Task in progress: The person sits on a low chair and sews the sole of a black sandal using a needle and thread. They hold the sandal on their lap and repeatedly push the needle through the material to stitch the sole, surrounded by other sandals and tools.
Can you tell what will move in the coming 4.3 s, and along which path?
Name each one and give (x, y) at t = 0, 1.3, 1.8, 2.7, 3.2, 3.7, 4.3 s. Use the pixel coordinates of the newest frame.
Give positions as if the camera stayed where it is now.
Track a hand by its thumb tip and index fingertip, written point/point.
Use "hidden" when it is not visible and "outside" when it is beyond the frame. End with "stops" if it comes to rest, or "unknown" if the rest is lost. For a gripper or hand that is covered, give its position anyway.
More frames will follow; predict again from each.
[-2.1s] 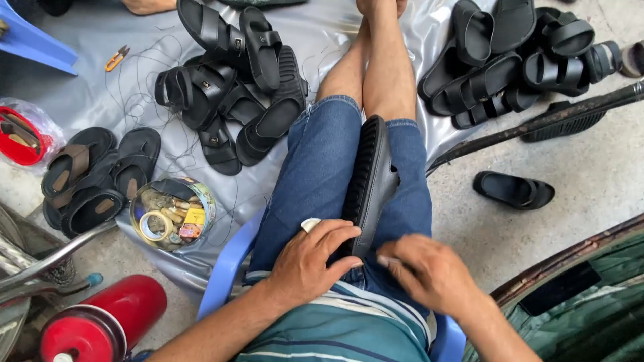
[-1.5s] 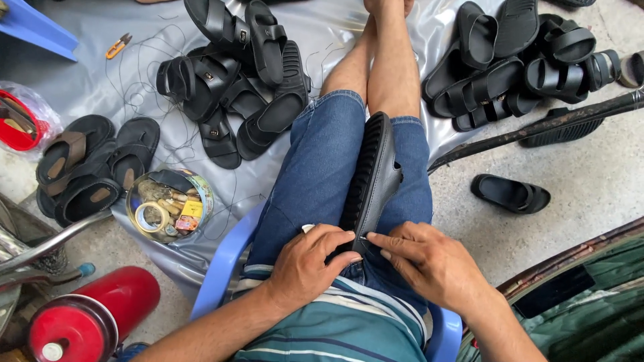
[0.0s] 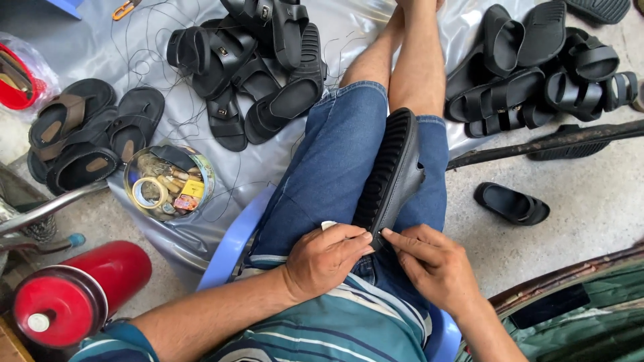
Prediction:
stitching awl needle: (386, 236) (384, 231) (382, 228) (418, 240) (388, 242) (388, 249) (388, 258)
black sewing thread: hidden hidden hidden (392, 241) (372, 231) hidden hidden
left hand: (367, 251)/(369, 237) (353, 230)/(361, 212) (361, 233)/(376, 203) (379, 242)/(382, 240) (360, 256)/(367, 253) (363, 250)/(368, 247) (363, 246)/(364, 243)
right hand: (403, 256)/(386, 235) (389, 251)/(385, 231) (387, 248)/(382, 226) (405, 251)/(404, 224) (388, 255)/(390, 256) unknown

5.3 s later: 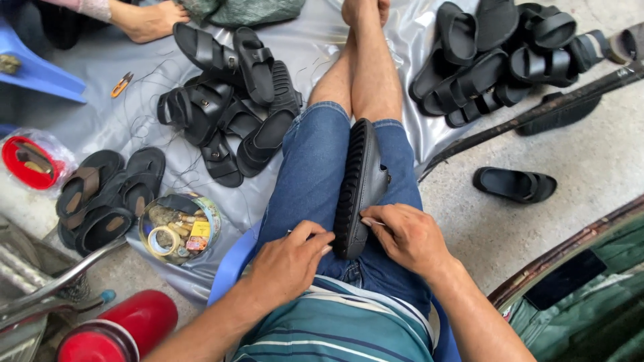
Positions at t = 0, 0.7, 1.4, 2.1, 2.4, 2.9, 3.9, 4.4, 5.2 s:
stitching awl needle: (375, 222) (373, 224) (371, 244) (367, 241) (368, 239) (369, 236) (369, 245) (372, 246) (376, 248)
left hand: (322, 253)/(327, 241) (332, 249)/(342, 238) (342, 259)/(341, 239) (346, 260)/(344, 243) (349, 258)/(348, 243) (349, 258)/(349, 244) (333, 249)/(360, 233) (367, 257)/(370, 233) (349, 263)/(352, 256)
right hand: (370, 223)/(369, 215) (363, 222)/(363, 218) (400, 262)/(371, 242) (396, 258)/(369, 238) (388, 261)/(370, 237) (378, 246)/(370, 235) (382, 266)/(364, 243) (430, 271)/(399, 239) (375, 256)/(379, 258)

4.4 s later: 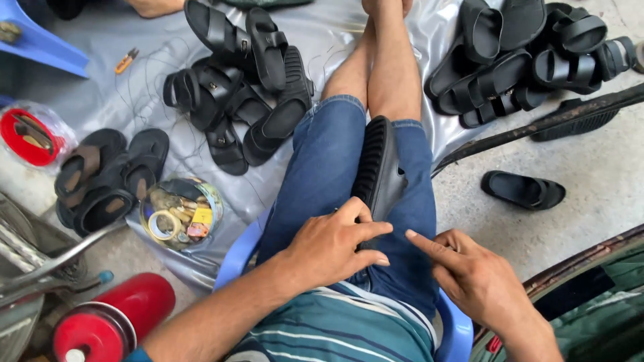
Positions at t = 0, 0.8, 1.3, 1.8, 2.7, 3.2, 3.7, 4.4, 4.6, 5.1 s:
black slide sandal: (378, 181) (385, 184) (379, 198) (385, 197) (383, 187) (386, 187) (387, 188) (390, 182) (389, 189) (388, 188)
stitching awl needle: (383, 244) (387, 247) (399, 247) (413, 248) (419, 254) (383, 239) (382, 240) (385, 242) (386, 248) (388, 248)
left hand: (379, 256)/(383, 232) (359, 260)/(363, 254) (338, 273)/(347, 259) (327, 288)/(335, 298) (278, 220)/(289, 226) (360, 259)/(357, 238) (359, 258)/(356, 241) (363, 260)/(364, 247) (358, 260)/(363, 250) (350, 253)/(358, 246)
right hand: (440, 274)/(411, 239) (386, 255)/(389, 257) (591, 217)/(586, 209) (400, 249)/(397, 241) (405, 264)/(403, 239) (409, 265)/(383, 239) (412, 265)/(383, 239) (396, 253)/(386, 242) (395, 257)/(389, 244) (396, 264)/(385, 243)

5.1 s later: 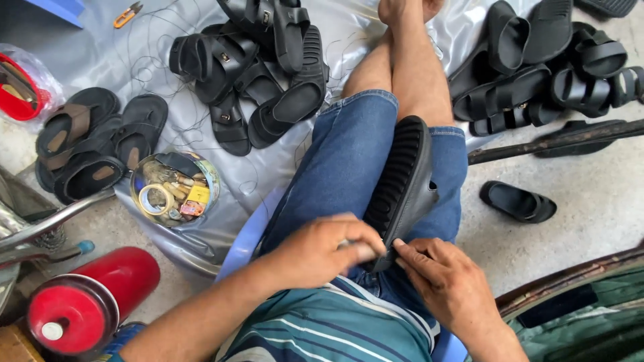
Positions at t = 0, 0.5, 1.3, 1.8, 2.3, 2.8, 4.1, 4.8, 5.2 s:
stitching awl needle: (401, 249) (400, 249) (399, 247) (409, 241) (420, 234) (423, 240) (395, 233) (396, 235) (402, 234)
left hand: (366, 253)/(375, 246) (356, 247)/(390, 231) (369, 263)/(372, 256) (352, 253)/(374, 244) (356, 312)/(366, 318) (348, 240)/(368, 227) (371, 251)/(371, 233) (374, 249)/(378, 237) (381, 259)/(385, 234)
right hand: (406, 265)/(397, 244) (448, 290)/(419, 245) (399, 255)/(402, 248) (525, 233)/(536, 214) (400, 232)/(397, 224) (400, 236)/(397, 228) (423, 255)/(396, 231) (406, 245)/(398, 234) (409, 244)/(404, 231)

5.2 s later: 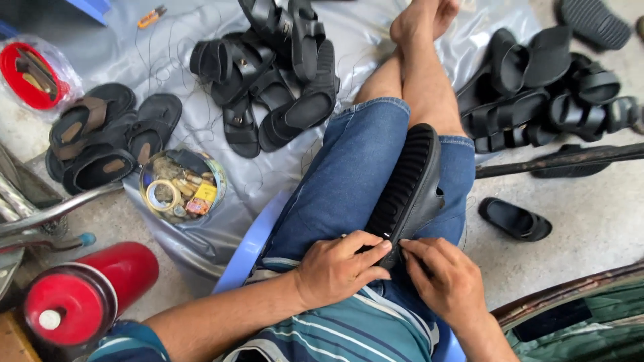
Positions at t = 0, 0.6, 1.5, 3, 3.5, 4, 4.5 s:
black slide sandal: (408, 193) (428, 198) (417, 201) (418, 197) (415, 198) (423, 198) (424, 198)
black sewing thread: hidden hidden (372, 247) (376, 232) (407, 249) (442, 267) (408, 268)
left hand: (384, 270)/(389, 245) (390, 270)/(396, 248) (339, 249)/(345, 248) (366, 243)/(363, 216) (370, 241)/(408, 238) (387, 259)/(409, 228) (383, 267)/(390, 265)
right hand: (411, 257)/(407, 244) (433, 273)/(415, 246) (421, 266)/(417, 244) (409, 265)/(407, 243) (427, 283)/(412, 246) (487, 308)/(458, 263) (421, 283)/(418, 290)

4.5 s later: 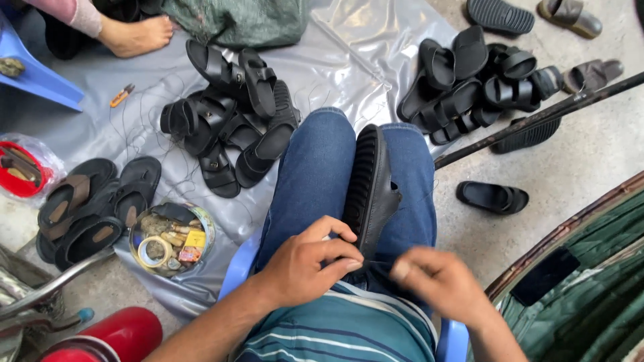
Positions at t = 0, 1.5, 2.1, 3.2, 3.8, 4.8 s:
stitching awl needle: hidden (407, 242) (377, 243) (369, 243) (377, 244) hidden
black sewing thread: (377, 264) hidden (341, 243) hidden (347, 249) (388, 247)
left hand: (352, 268)/(357, 264) (344, 263)/(348, 237) (260, 202)/(257, 194) (349, 260)/(350, 245) (324, 255)/(329, 251) (365, 265)/(372, 236)
right hand: (393, 276)/(393, 284) (384, 240)/(380, 233) (406, 268)/(380, 241) (388, 258)/(367, 239) (389, 260)/(378, 241) (437, 276)/(408, 244)

